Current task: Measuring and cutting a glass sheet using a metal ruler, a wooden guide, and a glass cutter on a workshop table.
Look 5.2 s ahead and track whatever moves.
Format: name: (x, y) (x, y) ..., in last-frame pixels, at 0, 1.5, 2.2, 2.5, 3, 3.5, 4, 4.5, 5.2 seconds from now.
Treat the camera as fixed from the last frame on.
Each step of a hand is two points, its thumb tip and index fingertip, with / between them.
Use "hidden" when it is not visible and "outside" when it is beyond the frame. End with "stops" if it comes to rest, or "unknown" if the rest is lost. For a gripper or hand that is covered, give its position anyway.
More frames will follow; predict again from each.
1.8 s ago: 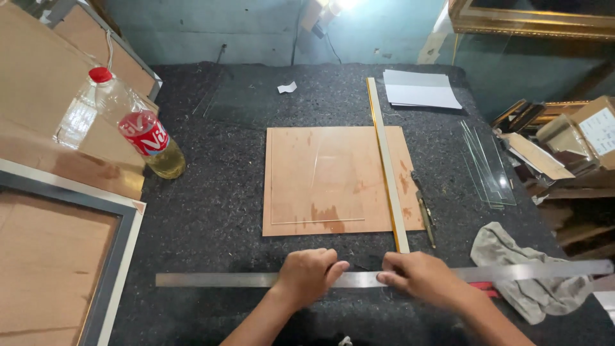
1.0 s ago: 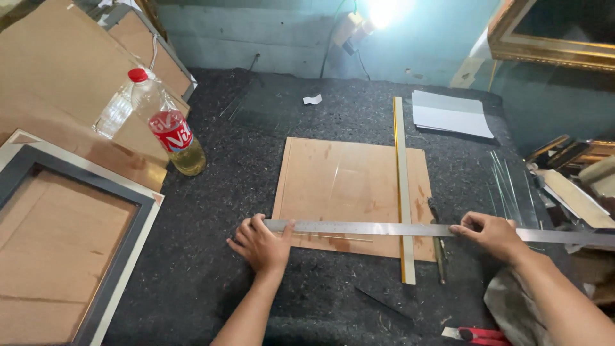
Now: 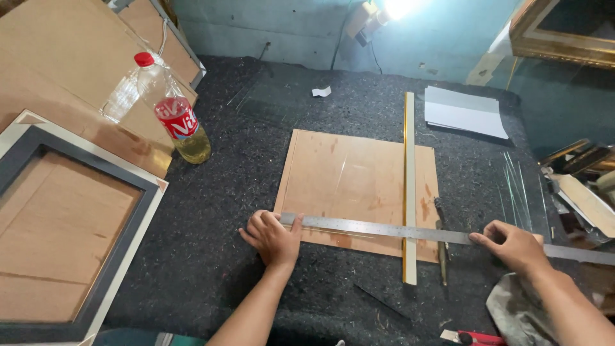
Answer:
long metal ruler: (467, 238) (469, 236) (460, 232) (460, 232) (461, 232) (461, 232) (462, 232) (473, 235) (482, 182)
black marker pen: (382, 303) (394, 201) (391, 202) (387, 205) (384, 208) (383, 209) (386, 206) (468, 241) (488, 195)
left hand: (298, 217)/(275, 218) (301, 217)/(278, 217) (303, 218)/(279, 217) (303, 216)/(280, 217) (303, 217)/(279, 217) (303, 216)/(280, 216) (304, 216)/(280, 217) (303, 215)/(284, 206) (300, 169)/(284, 171)
right hand: (472, 234)/(486, 244) (379, 201)/(375, 203) (376, 203)/(375, 206) (371, 207)/(372, 209) (371, 209)/(372, 211) (370, 210)/(370, 211) (372, 206)/(374, 209) (445, 241)/(450, 224) (469, 197)/(464, 182)

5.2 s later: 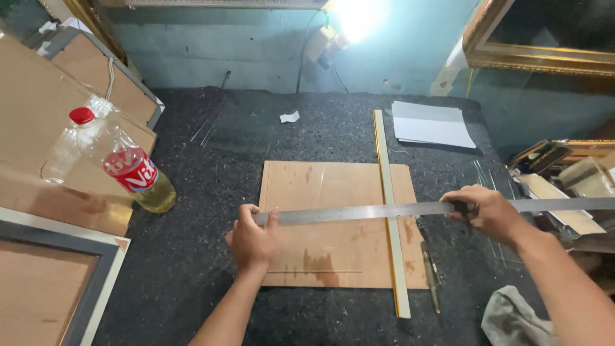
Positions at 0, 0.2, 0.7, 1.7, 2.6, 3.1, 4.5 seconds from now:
long metal ruler: (461, 207) (454, 185) (440, 166) (424, 166) stops
black marker pen: (467, 211) (457, 188) (435, 173) (358, 146) (362, 145) (360, 146) (353, 152)
left hand: (275, 211)/(258, 214) (281, 191)/(264, 192) (286, 171)/(268, 174) stops
right hand: (450, 219)/(443, 204) (444, 196)/(437, 182) (424, 176)/(419, 165) (344, 145)/(341, 138) (350, 144)/(345, 146) (348, 144)/(343, 147) (343, 154)/(342, 160)

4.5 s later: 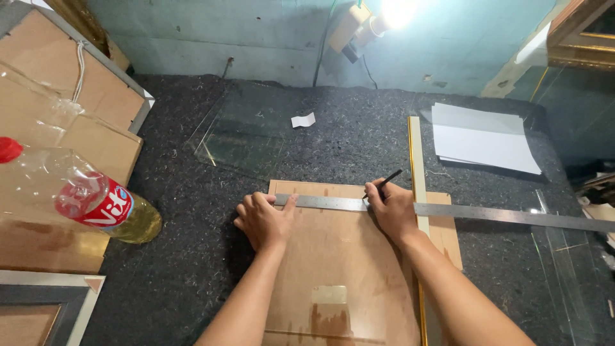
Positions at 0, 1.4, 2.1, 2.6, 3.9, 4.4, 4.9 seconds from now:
long metal ruler: (479, 213) outside outside stops
black marker pen: (382, 184) outside outside (375, 318) (339, 326) (344, 326) (352, 329)
clear glass sheet: (323, 256) (323, 256) (321, 260) (319, 252) (287, 262) (285, 266) (279, 274)
left hand: (294, 200)/(270, 201) outside outside (267, 329)/(248, 300) outside/(285, 316) outside/(303, 330) outside/(296, 338)
right hand: (368, 185)/(367, 192) outside outside (359, 333)/(360, 318) outside/(317, 330) (323, 343)/(321, 328) (327, 345)/(329, 324)

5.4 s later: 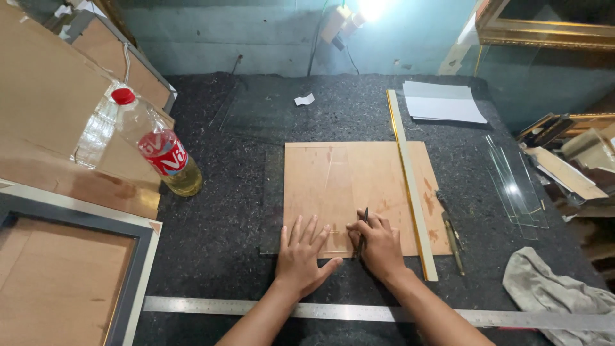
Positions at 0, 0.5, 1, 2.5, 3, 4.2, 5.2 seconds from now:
black marker pen: (362, 234) (428, 238) (420, 231) stops
wooden guide strip with gold edge: (408, 176) (406, 177) (388, 179) (328, 181) (329, 180) stops
left hand: (341, 260)/(331, 225) (348, 263)/(336, 230) (347, 253)/(337, 231) (333, 207)/(328, 175) (337, 204)/(330, 173) stops
right hand: (351, 232)/(348, 229) (420, 252)/(432, 240) (377, 259)/(383, 251) (329, 276)/(342, 243) (332, 273)/(342, 245) (333, 276)/(345, 247) (335, 279)/(346, 249)

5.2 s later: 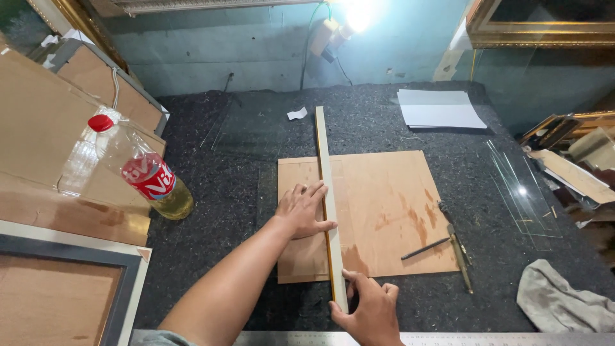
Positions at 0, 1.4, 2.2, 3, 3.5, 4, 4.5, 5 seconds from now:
small dark oil brush: (450, 221) (450, 221) (450, 221) (450, 221) (450, 221) (451, 228) (402, 228) (349, 245)
left hand: (336, 226)/(326, 187) (333, 245)/(325, 187) (331, 248)/(324, 186) stops
right hand: (333, 306)/(344, 273) (328, 307)/(341, 275) (329, 309)/(341, 276) (331, 310)/(342, 277) (330, 310)/(342, 278) (469, 256)/(469, 253) (411, 260)/(409, 250) (358, 268)/(353, 256)

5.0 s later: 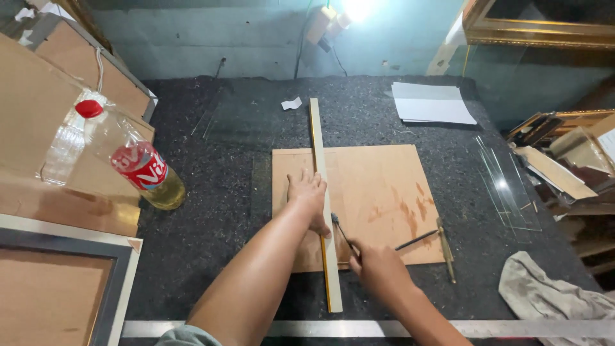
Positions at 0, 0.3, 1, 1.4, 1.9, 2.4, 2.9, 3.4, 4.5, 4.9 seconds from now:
small dark oil brush: (344, 235) (333, 166) (355, 288) (365, 252) (339, 201) (389, 180) (399, 189) (399, 189) hidden hidden
brass-handled glass cutter: (447, 252) (447, 252) (447, 252) (447, 252) (447, 252) (446, 249) (446, 246) (380, 249) (329, 157) (331, 182)
left hand: (330, 240)/(324, 178) (325, 228)/(324, 181) (329, 240)/(324, 180) (331, 241)/(323, 181) (328, 237)/(325, 183) (332, 234)/(326, 183) (334, 240)/(325, 185) (334, 241)/(324, 185) (316, 208)/(323, 184) (320, 214)/(323, 184)
right hand: (353, 258)/(348, 246) (339, 177)/(336, 170) (375, 311)/(365, 296) (375, 279)/(374, 260) (342, 215)/(342, 205) (391, 192)/(398, 183) (442, 252)/(453, 249) (384, 257)/(380, 248) (337, 168)/(335, 160) (327, 188)/(336, 185)

